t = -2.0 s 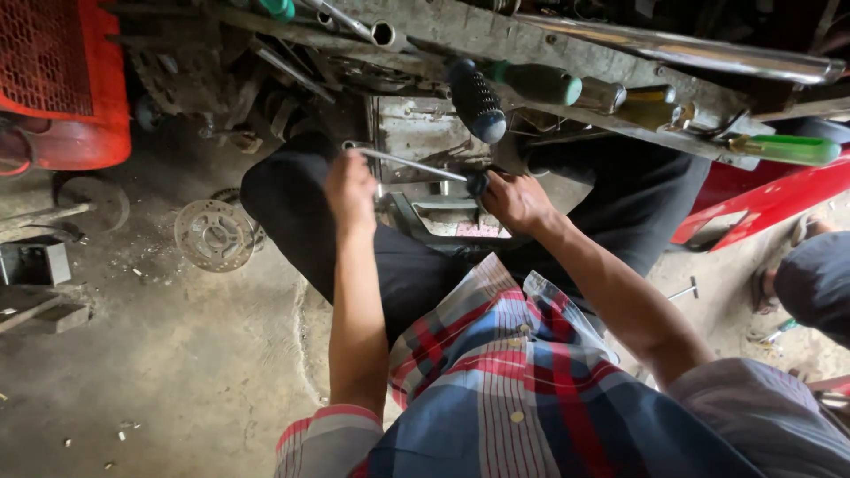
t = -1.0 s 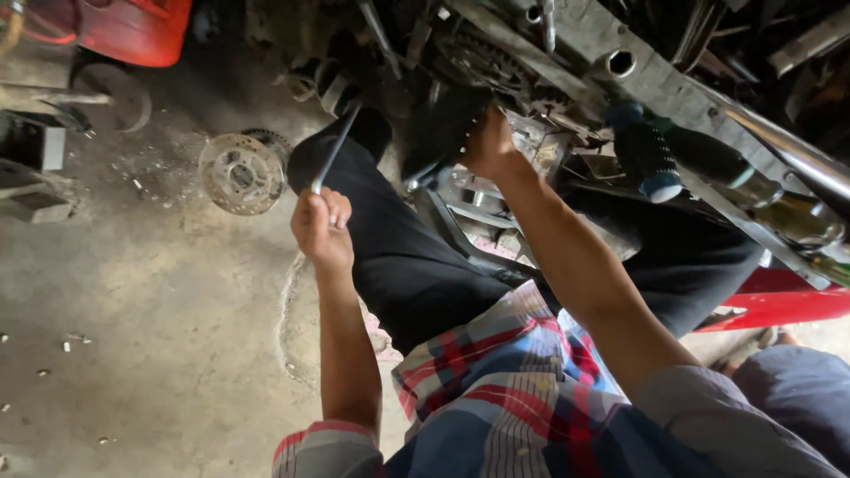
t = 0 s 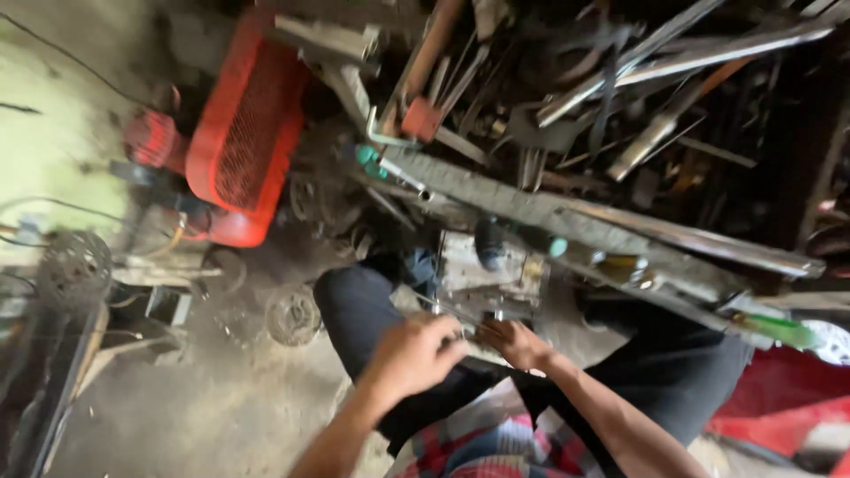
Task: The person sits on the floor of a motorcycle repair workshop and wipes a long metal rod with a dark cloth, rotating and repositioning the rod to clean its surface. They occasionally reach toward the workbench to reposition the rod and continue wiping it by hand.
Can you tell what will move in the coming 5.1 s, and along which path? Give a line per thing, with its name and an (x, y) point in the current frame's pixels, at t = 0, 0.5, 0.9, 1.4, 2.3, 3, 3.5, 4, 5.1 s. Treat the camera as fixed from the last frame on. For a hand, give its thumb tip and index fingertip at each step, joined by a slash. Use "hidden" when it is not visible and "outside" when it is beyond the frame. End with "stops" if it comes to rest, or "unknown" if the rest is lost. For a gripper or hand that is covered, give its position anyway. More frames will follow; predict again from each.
long thin metal rod: (462, 323) (465, 325) (463, 325) (460, 326) (462, 328) (476, 325) (463, 305) (458, 315) (469, 312)
hex key set in red holder: (422, 119) (422, 119) (422, 119) (435, 122) (461, 110) (335, 306) (403, 292) (408, 288) (446, 303)
left hand: (467, 346)/(452, 335) (435, 116)/(432, 100) (430, 129)/(412, 101) (438, 131)/(428, 105) (477, 120)/(463, 79) (346, 307)/(325, 300) (401, 302)/(397, 285) (404, 297)/(402, 280) (446, 308)/(454, 294)
right hand: (483, 334)/(480, 332) (486, 328)/(480, 325) (485, 332)/(483, 329) (488, 333)/(486, 332) (486, 334)/(488, 330) (502, 345)/(503, 342) (500, 333)/(509, 339) (490, 341)/(495, 339) (504, 328)/(494, 342)

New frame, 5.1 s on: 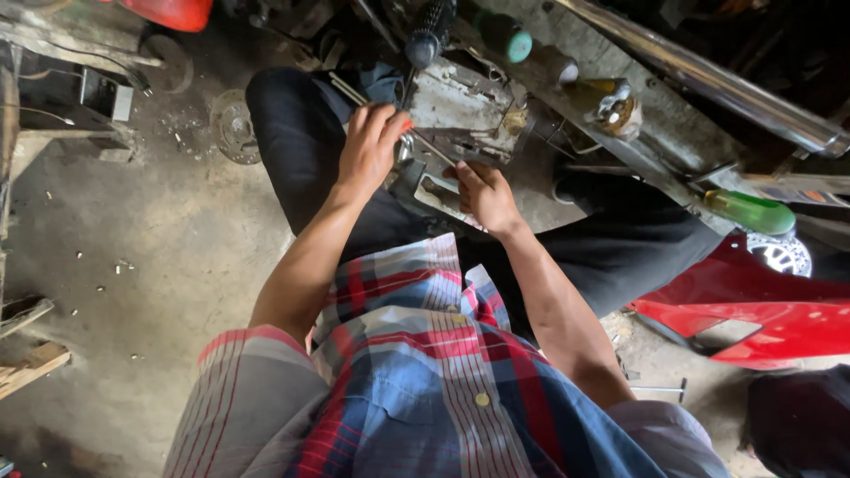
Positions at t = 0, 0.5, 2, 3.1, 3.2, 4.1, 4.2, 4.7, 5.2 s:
long thin metal rod: (422, 141) (423, 147) (431, 127) (454, 133) (454, 130) (465, 134) (465, 136) (459, 137) (457, 137)
hex key set in red holder: (396, 129) (401, 134) (402, 115) outside outside outside outside outside outside
left hand: (394, 133)/(405, 115) (400, 142)/(409, 126) (398, 137)/(405, 89) outside outside outside outside outside unknown
right hand: (462, 164)/(448, 180) (446, 168)/(454, 171) (495, 128)/(473, 133) (449, 144)/(442, 151) (448, 145)/(441, 150) (441, 148)/(435, 148) (441, 148)/(434, 149) stops

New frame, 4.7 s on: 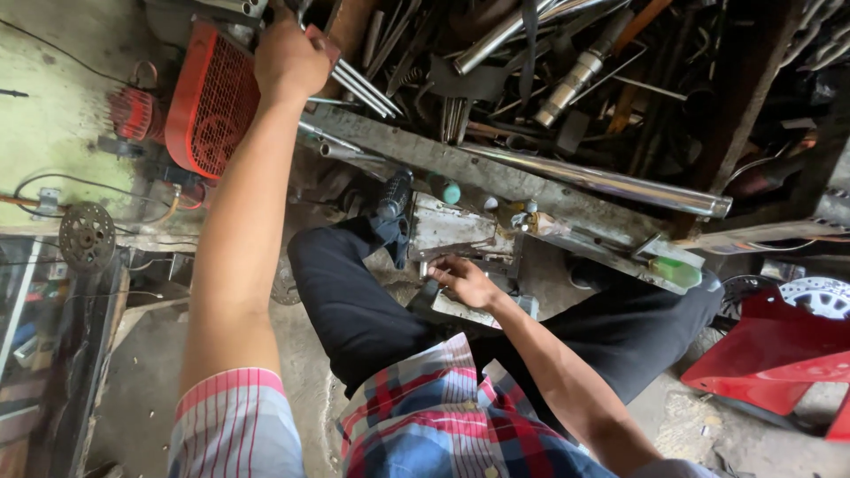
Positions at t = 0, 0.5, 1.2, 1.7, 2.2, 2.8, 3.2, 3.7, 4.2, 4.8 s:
dark blue-grey cloth: (392, 236) (392, 236) (392, 236) (409, 229) (412, 238) (489, 263) (532, 252) (525, 243) (516, 240) (538, 269)
hex key set in red holder: (321, 50) (316, 55) (306, 63) stops
long silver hex key: (651, 88) (651, 88) (651, 88) (651, 88) (651, 88) (651, 88) (651, 88) (651, 88) (651, 88) (626, 34)
right hand: (431, 272)/(430, 270) (435, 272)/(435, 272) (443, 276)/(444, 274) (437, 271)/(438, 268) (437, 272)/(436, 269) (435, 279)/(431, 269) (442, 259)/(436, 253) (421, 271)/(418, 271) (452, 249)/(450, 252) (448, 262)/(451, 272)

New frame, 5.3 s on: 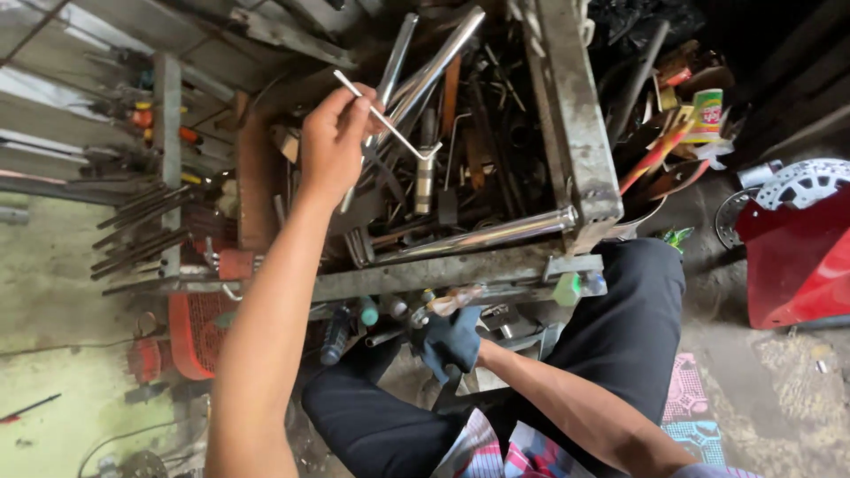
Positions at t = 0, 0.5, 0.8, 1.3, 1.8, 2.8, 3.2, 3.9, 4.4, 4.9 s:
long thin metal rod: hidden hidden hidden hidden hidden hidden (496, 325) (482, 327) (495, 335) (514, 323)
dark blue-grey cloth: (449, 341) (440, 340) (458, 355) (488, 356) (498, 356) (501, 353) (494, 318) (485, 334) (502, 328) (544, 298)
long silver hex key: (385, 121) (284, 425) (408, 383) (420, 346) hidden hidden hidden hidden hidden hidden
left hand: (364, 101)/(373, 96) (256, 389)/(271, 384) (381, 380)/(386, 373) (419, 348)/(389, 342) (469, 343)/(466, 356) (468, 324)/(478, 344) (499, 326)/(511, 323) (483, 324)/(477, 351) (496, 326)/(496, 346) (496, 327)/(484, 343)
right hand: (424, 323)/(422, 325) (415, 318)/(427, 323) (426, 348)/(433, 345) (460, 354)/(468, 350) (481, 354)/(484, 346) (488, 338)/(491, 332) (489, 311)/(491, 298) (483, 313)/(474, 317) (479, 305)/(473, 317) (527, 304)/(522, 299)

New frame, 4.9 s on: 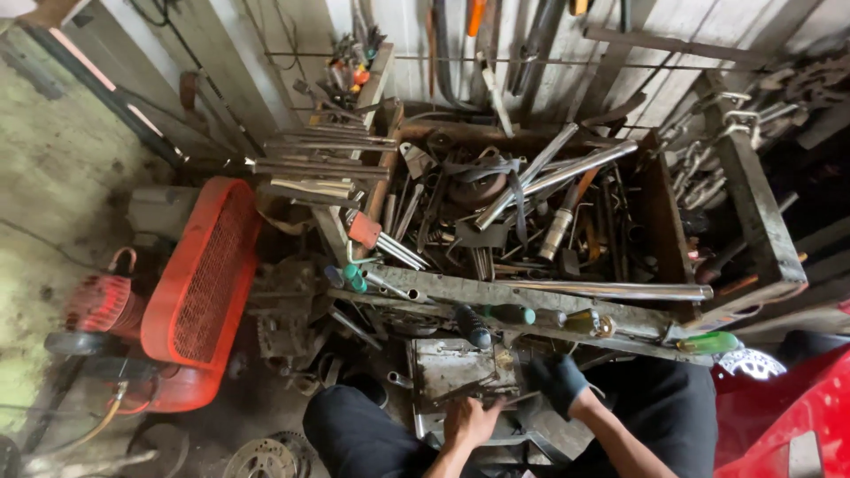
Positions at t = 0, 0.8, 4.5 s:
long thin metal rod: (518, 400) (511, 385) (473, 384)
dark blue-grey cloth: (555, 381) (520, 395) hidden
left hand: (503, 398)/(479, 415) (498, 391)/(493, 422) (472, 375)/(477, 377)
right hand: (538, 383)/(532, 378) (502, 396)/(499, 375) unknown

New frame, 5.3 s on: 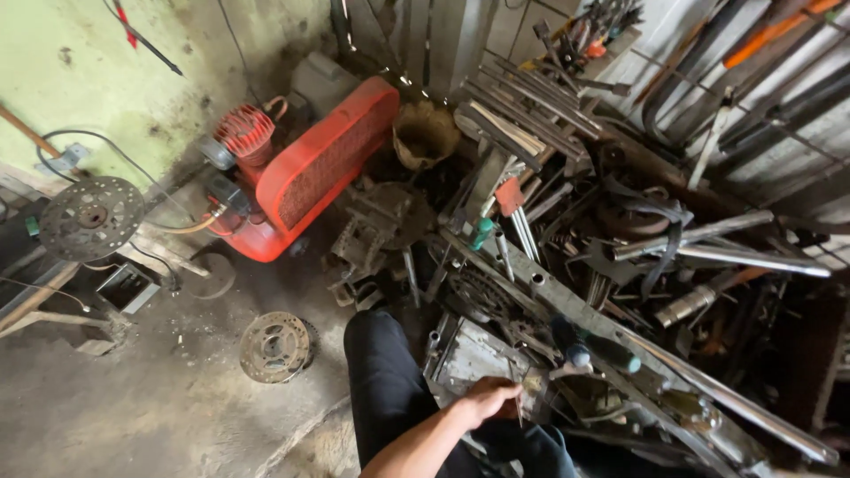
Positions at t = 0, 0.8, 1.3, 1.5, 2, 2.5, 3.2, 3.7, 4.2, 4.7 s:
long thin metal rod: (518, 409) (525, 399) (527, 395) (522, 393) (522, 415) (549, 445) (559, 451) (545, 447) (531, 428) (524, 431)
dark blue-grey cloth: (531, 449) (543, 446) (541, 440) (542, 438) (538, 438) (559, 426) (563, 423) (564, 433) (565, 416) (558, 419)
left hand: (522, 386)/(525, 397) (527, 378)/(536, 384) (524, 371)/(531, 370) (505, 355)/(511, 349) (525, 379)/(533, 379) (537, 398)/(545, 394) (542, 405)/(544, 399) (544, 405)/(543, 398) (545, 408)/(546, 400) (544, 416)/(543, 404)
right hand: (522, 471)/(519, 465) (526, 445)/(521, 429) (526, 453)/(525, 429) (520, 453)/(513, 420) (523, 449)/(523, 424) (534, 420)/(543, 400) (539, 410)/(538, 412) (542, 425)/(551, 410) (548, 410)/(555, 389) (538, 418)/(545, 393)

